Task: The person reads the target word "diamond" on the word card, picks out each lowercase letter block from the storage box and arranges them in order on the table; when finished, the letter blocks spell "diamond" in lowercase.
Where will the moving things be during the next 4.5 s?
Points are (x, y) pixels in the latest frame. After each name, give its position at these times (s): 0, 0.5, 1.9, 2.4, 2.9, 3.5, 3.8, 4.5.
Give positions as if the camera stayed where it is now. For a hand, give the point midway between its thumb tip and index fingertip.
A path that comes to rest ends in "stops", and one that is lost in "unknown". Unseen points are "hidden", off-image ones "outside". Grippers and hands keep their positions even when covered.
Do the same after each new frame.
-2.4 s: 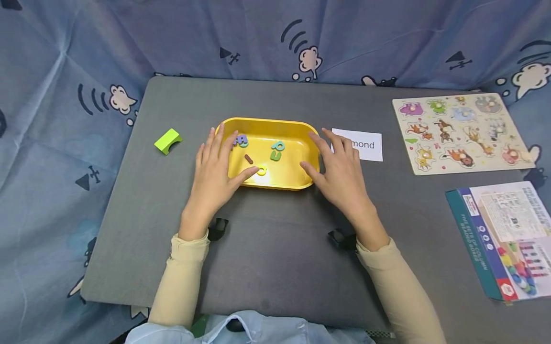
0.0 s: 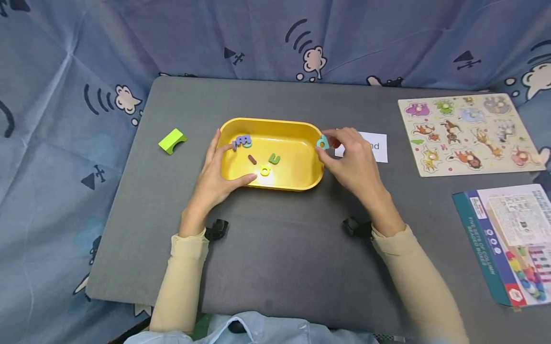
teal letter d: (323, 142) (343, 159) (335, 177) stops
right hand: (328, 144) (350, 159) (345, 179) (339, 157) (299, 166) (274, 162) (266, 159) (259, 158)

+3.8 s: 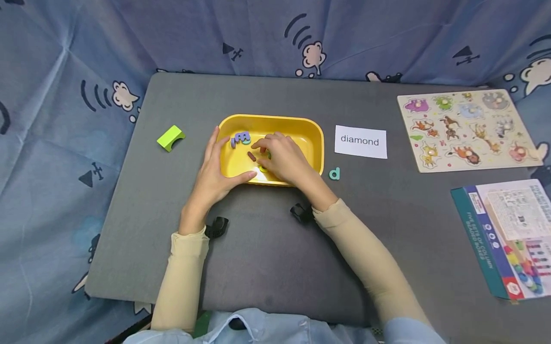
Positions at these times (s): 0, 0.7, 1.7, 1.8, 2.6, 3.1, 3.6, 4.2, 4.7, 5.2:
dark red letter i: (251, 156) (251, 156) (264, 151) (268, 150) (324, 166) (334, 168) (345, 168) (350, 175) stops
right hand: (265, 156) (259, 155) (272, 155) (276, 154) (329, 166) (340, 168) (354, 166) (359, 173) stops

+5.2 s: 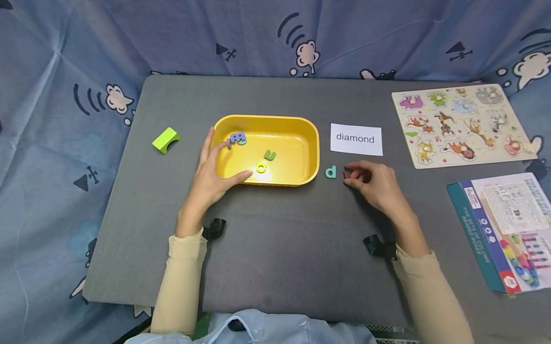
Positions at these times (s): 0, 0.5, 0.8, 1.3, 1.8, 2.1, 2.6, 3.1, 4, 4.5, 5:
yellow letter a: (261, 167) (261, 167) (261, 167) (261, 167) (261, 167) (261, 167) (261, 167) (261, 167) (262, 163) (285, 151) (329, 152)
right hand: (355, 173) (353, 175) (350, 173) (351, 173) (346, 164) (332, 160) (293, 166) (274, 164) (271, 165) (293, 154) (338, 156)

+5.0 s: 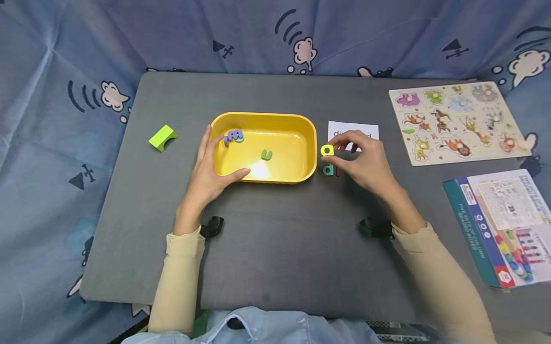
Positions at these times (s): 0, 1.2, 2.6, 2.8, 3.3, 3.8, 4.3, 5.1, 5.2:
yellow letter a: (327, 150) (349, 170) hidden hidden (348, 172) stops
purple letter m: (235, 134) (235, 134) (235, 134) (235, 134) (235, 134) (235, 134) (234, 136) (241, 146) (241, 146)
teal letter d: (238, 139) (238, 139) (238, 139) (238, 139) (238, 139) (238, 139) (238, 139) (238, 155) (239, 154)
right hand: (335, 153) (359, 172) (330, 149) (310, 149) (274, 151) (250, 148) (243, 143) (251, 149) (251, 149)

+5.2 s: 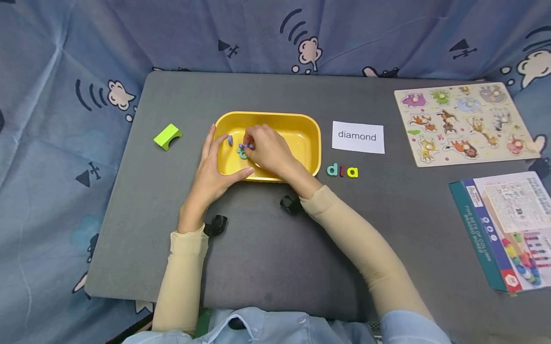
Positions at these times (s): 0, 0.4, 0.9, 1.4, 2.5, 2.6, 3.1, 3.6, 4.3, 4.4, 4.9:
purple letter m: (245, 145) (256, 142) (265, 139) (281, 141) (340, 149) (348, 151) (370, 167) (370, 173) stops
right hand: (255, 148) (262, 143) (269, 142) (281, 141) (340, 151) (349, 154) (370, 168) (372, 173) (368, 168) (364, 164) (314, 157)

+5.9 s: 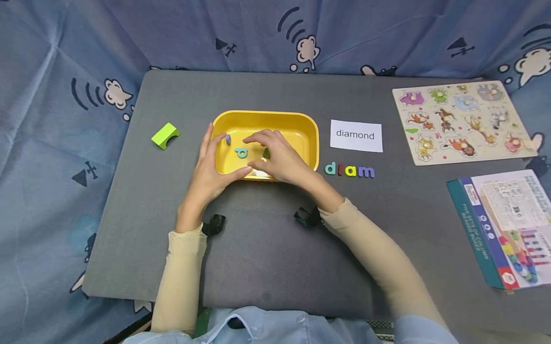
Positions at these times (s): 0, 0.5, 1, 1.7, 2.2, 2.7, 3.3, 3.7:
purple letter o: (228, 140) (228, 140) (228, 140) (227, 140) (244, 136) (268, 140) (297, 162) (329, 168)
right hand: (256, 153) (242, 140) (235, 137) (237, 139) (251, 137) (273, 141) (304, 162) (334, 168)

